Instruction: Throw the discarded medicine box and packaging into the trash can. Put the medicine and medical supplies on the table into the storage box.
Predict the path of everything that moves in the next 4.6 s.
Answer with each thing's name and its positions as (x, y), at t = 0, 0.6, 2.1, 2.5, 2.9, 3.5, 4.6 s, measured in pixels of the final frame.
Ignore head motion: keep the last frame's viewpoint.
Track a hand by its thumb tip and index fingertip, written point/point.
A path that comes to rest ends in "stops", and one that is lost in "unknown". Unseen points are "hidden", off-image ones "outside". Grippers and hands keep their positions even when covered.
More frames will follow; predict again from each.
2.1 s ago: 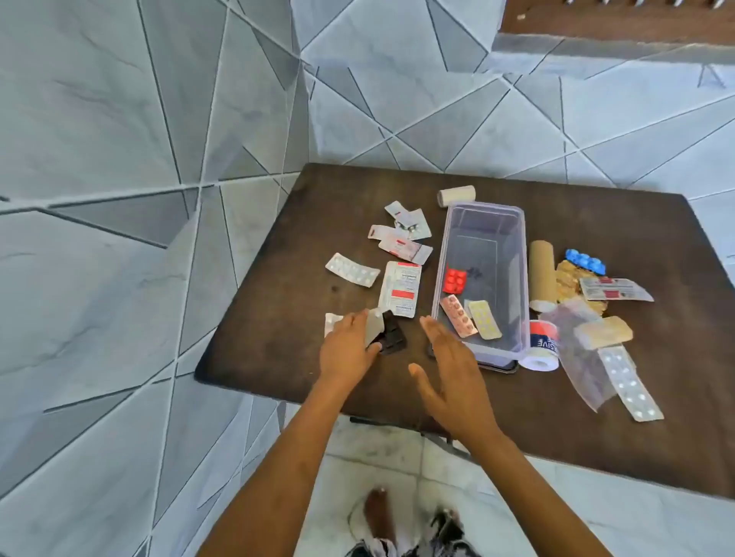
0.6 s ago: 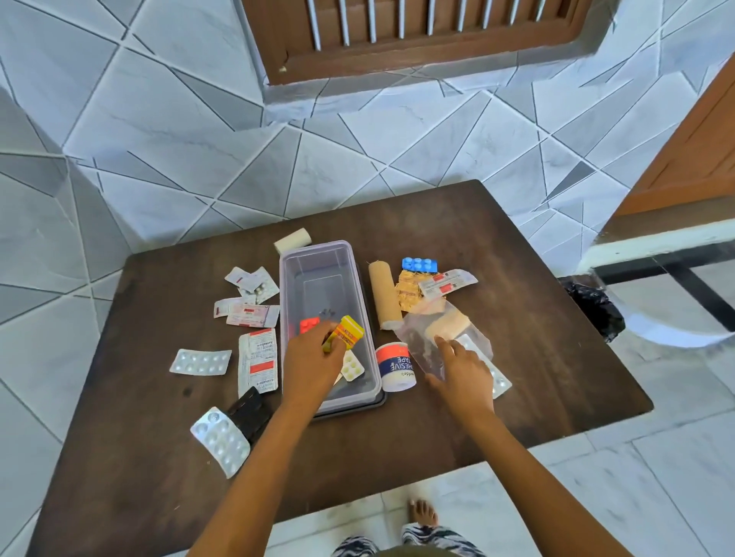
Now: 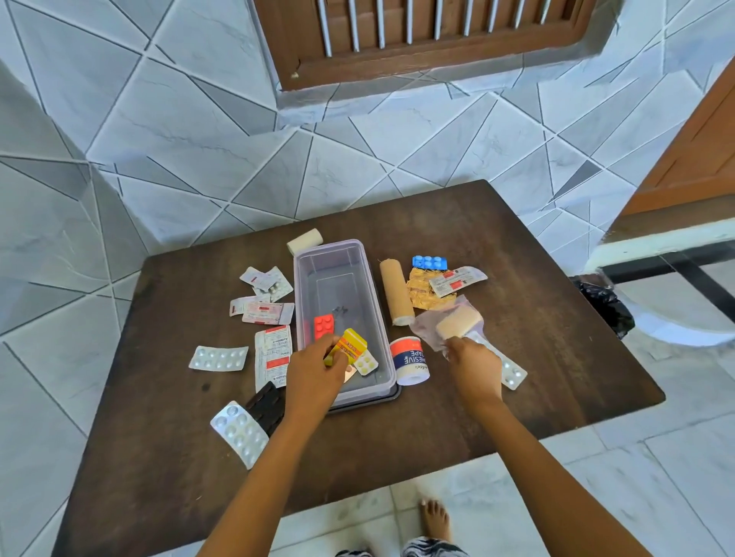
yellow medicine box: (349, 345) (483, 312) (586, 283) (557, 316) hidden hidden hidden
clear plastic wrapper: (442, 326) (562, 310) (615, 274) (574, 310) (569, 307) hidden hidden
left hand: (342, 346)/(347, 345) (471, 310)/(474, 305) (579, 285)/(583, 284) (561, 323)/(560, 324) (570, 314)/(562, 310) (672, 234)/(650, 219) (646, 380)/(597, 360)
right hand: (456, 347)/(450, 344) (566, 311)/(561, 309) (620, 284)/(615, 286) (582, 320)/(577, 321) (592, 314)/(587, 311) (704, 232)/(697, 219) (654, 342)/(629, 296)

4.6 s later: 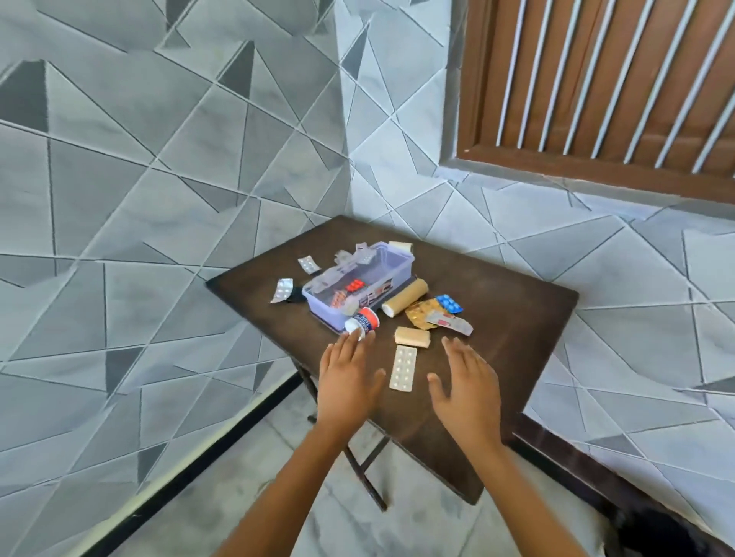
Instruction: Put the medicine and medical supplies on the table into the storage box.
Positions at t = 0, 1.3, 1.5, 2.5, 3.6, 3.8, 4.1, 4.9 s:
adhesive tape roll: (362, 323) (368, 325) (366, 330) (327, 288) (323, 293) (322, 292) (316, 293) (314, 289)
short tan bandage roll: (412, 336) (400, 325) (401, 327) (334, 291) (326, 303) stops
left hand: (384, 361)/(368, 323) (360, 329)/(387, 301) (358, 331)/(385, 308) (321, 288)/(342, 277) (318, 291)/(336, 282) (320, 290)/(336, 282) (321, 283)/(332, 284) (292, 276)/(302, 267)
right hand: (431, 372)/(446, 338) (394, 329)/(421, 318) (390, 331)/(420, 326) (321, 308)/(345, 300) (337, 298)/(342, 299) (340, 300)/(344, 303) (340, 299)/(343, 303) (304, 268)/(311, 265)

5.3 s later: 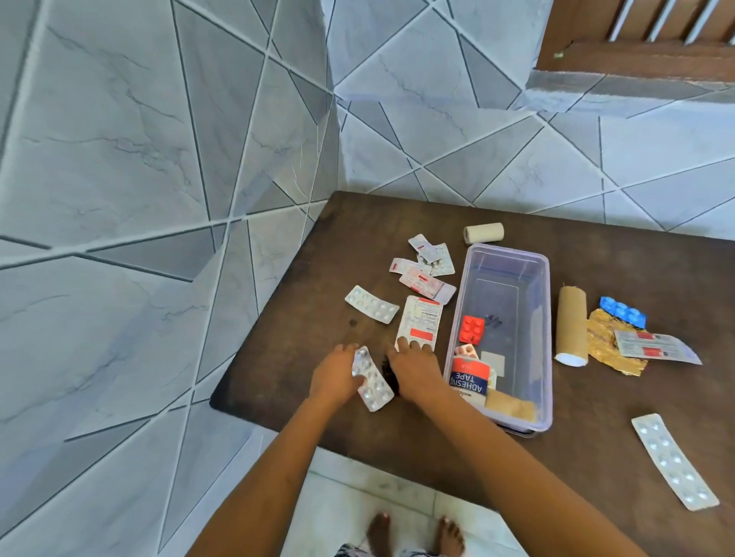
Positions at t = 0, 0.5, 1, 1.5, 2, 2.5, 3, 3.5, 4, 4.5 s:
silver blister pack with large pills: (371, 379) (357, 350) (481, 328) (479, 351) (471, 343) stops
black blister pack: (390, 373) (394, 342) (508, 371) (504, 375) stops
white blister pack with red label: (419, 323) (419, 323) (419, 323) (419, 323) (421, 333) (436, 289) (507, 260) (487, 310) (485, 307) (472, 300)
long tan bandage roll: (572, 326) (572, 326) (572, 326) (572, 326) (572, 315) (596, 290) (523, 288) (515, 309) (519, 306) (528, 322)
left hand: (363, 366)/(354, 345) (344, 327)/(351, 326) (478, 299)/(495, 293) (482, 322)/(486, 304) (430, 341)/(434, 297) (430, 262)/(436, 263) (512, 233)/(521, 226) (486, 278)/(500, 265) (488, 319)/(494, 282) (585, 304)/(587, 291)
right hand: (401, 364)/(394, 345) (400, 338)/(395, 323) (517, 354)/(505, 334) (505, 355)/(507, 342) (561, 316)/(577, 304) (586, 303)/(622, 276) (515, 307)/(523, 286) (510, 333)/(522, 309) (506, 325)/(519, 291) (630, 343)/(639, 324)

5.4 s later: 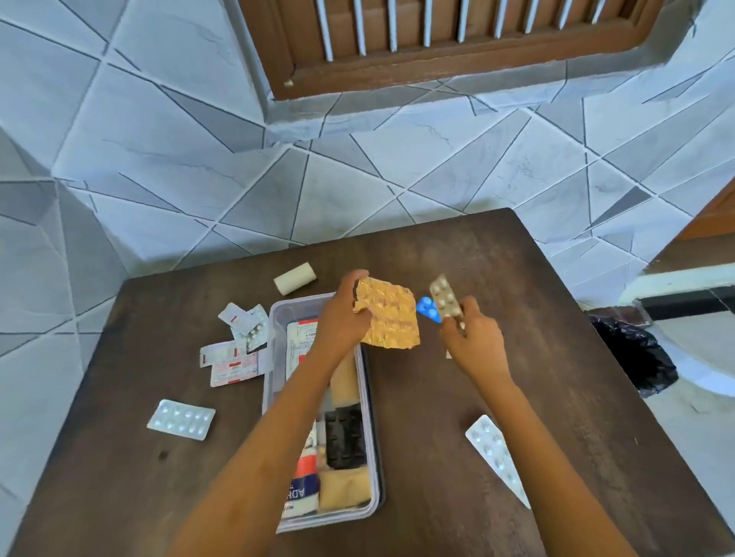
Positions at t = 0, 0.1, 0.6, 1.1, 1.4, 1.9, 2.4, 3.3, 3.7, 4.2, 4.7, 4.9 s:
gold foil pill sheet: (387, 314) (329, 304) (294, 350) (312, 345) stops
long blister strip with red label: (448, 308) (403, 309) (336, 357) (337, 375) (342, 387) (335, 402) (318, 402) (345, 441) stops
silver blister pack with small pills: (181, 419) (181, 419) (181, 419) (181, 419) (181, 419) (181, 419) (198, 420) (299, 387) (293, 413) stops
blue blister pack: (428, 309) (428, 309) (428, 309) (428, 309) (428, 309) (428, 309) (428, 309) (428, 309) (428, 309) (445, 316) (429, 336) (380, 328)
long silver blister pack: (497, 456) (497, 456) (497, 456) (497, 456) (497, 456) (497, 456) (497, 456) (497, 456) (501, 460) (494, 456) (485, 447) (447, 394)
left hand: (371, 303)/(367, 273) (310, 296)/(318, 277) (312, 372)/(306, 341) (331, 387)/(338, 342) (335, 380)/(333, 333) (257, 364)/(266, 352) (188, 437)/(197, 402) (291, 398)/(300, 363) (389, 346)/(394, 328) (434, 322)/(447, 295) (431, 348)/(418, 342) (384, 330)/(381, 320)
right hand: (453, 317)/(456, 320) (403, 311)/(407, 326) (337, 357)/(338, 342) (339, 383)/(336, 367) (348, 403)/(340, 384) (339, 443)/(335, 413) (302, 410)/(305, 381) (352, 427)/(355, 375) (466, 437)/(479, 414) (486, 461)/(507, 434) (474, 435)/(494, 422) (443, 376)/(456, 367)

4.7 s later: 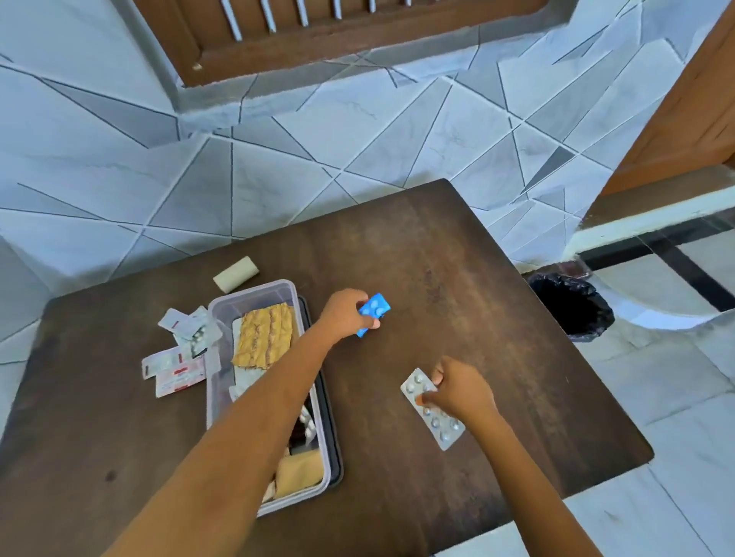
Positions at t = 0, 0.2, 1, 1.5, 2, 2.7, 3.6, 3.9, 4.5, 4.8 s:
blue blister pack: (372, 311) (317, 309) (241, 371) (237, 373) (238, 373) (246, 356) stops
long silver blister pack: (432, 408) (389, 363) (287, 396) (281, 410) stops
pink blister pack: (181, 377) (181, 377) (181, 377) (181, 377) (197, 369) hidden (245, 317) stops
small orange blister pack: (165, 361) (165, 361) (165, 361) (165, 361) (165, 361) (165, 361) (166, 357) (171, 357) (170, 328) (236, 353)
small silver blister strip: (179, 323) (179, 323) (179, 323) (179, 323) (179, 323) (179, 323) (169, 323) (181, 320) (248, 313) (279, 339)
left hand: (376, 323)/(363, 319) (321, 311)/(319, 302) (232, 383)/(242, 349) (186, 367)/(195, 348) (182, 381)/(184, 357) (240, 302)/(248, 297) (146, 370)/(159, 345) (140, 360)/(160, 344) (161, 349)/(163, 320) (228, 360)/(234, 341)
right hand: (423, 398)/(438, 383) (384, 347)/(394, 337) (306, 452)/(304, 397) (242, 378)/(246, 348) (219, 384)/(226, 347) (282, 379)/(298, 328) (165, 325)/(169, 312) (178, 320)/(184, 309) (244, 317)/(244, 305) (277, 347)/(280, 328)

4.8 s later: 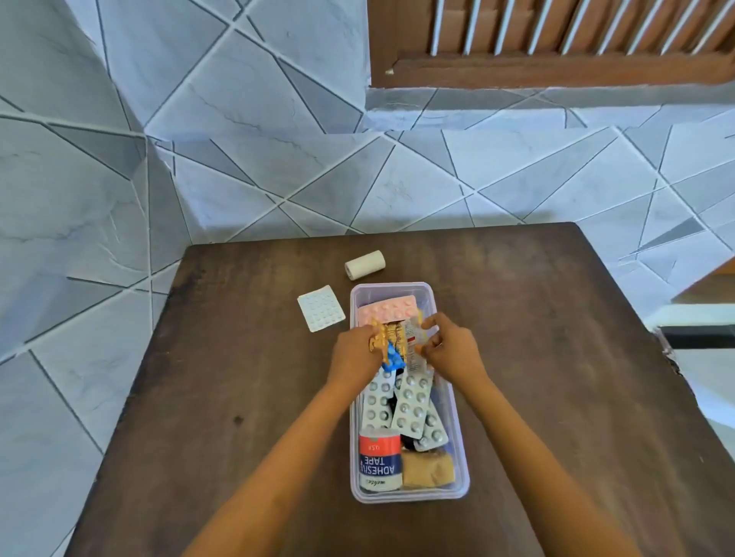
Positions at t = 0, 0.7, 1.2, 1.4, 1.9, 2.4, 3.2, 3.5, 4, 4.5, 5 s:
small silver blister strip: (417, 339) (409, 345) (401, 342) stops
square white blister pack: (320, 308) (320, 308) (328, 307) (331, 305) (320, 283) (387, 391) (394, 403) (376, 402) stops
white gauze roll: (364, 265) (364, 265) (362, 265) (358, 267) (384, 254) (431, 352) (436, 432) (425, 428) stops
clear plastic storage box: (403, 388) (403, 388) (403, 388) (403, 388) (403, 388) (403, 388) (403, 388) (403, 388) (382, 375) (303, 399) (376, 388)
left hand: (376, 346)/(377, 329) (361, 310)/(359, 317) (330, 319)/(320, 281) (332, 316)/(322, 281) (313, 279)/(309, 276) (375, 371)/(389, 349) (381, 387)/(392, 371) (361, 392)/(340, 358) (332, 416)/(342, 393) (259, 432)/(260, 415) (334, 423)/(335, 402)
right hand: (422, 347)/(426, 330) (417, 331)/(414, 324) (357, 272)/(371, 248) (345, 269)/(361, 235) (369, 257)/(384, 234) (422, 378)/(427, 326) (421, 425)/(412, 378) (438, 425)/(460, 379) (425, 436)/(432, 403) (342, 455)/(346, 420) (421, 439)/(422, 419)

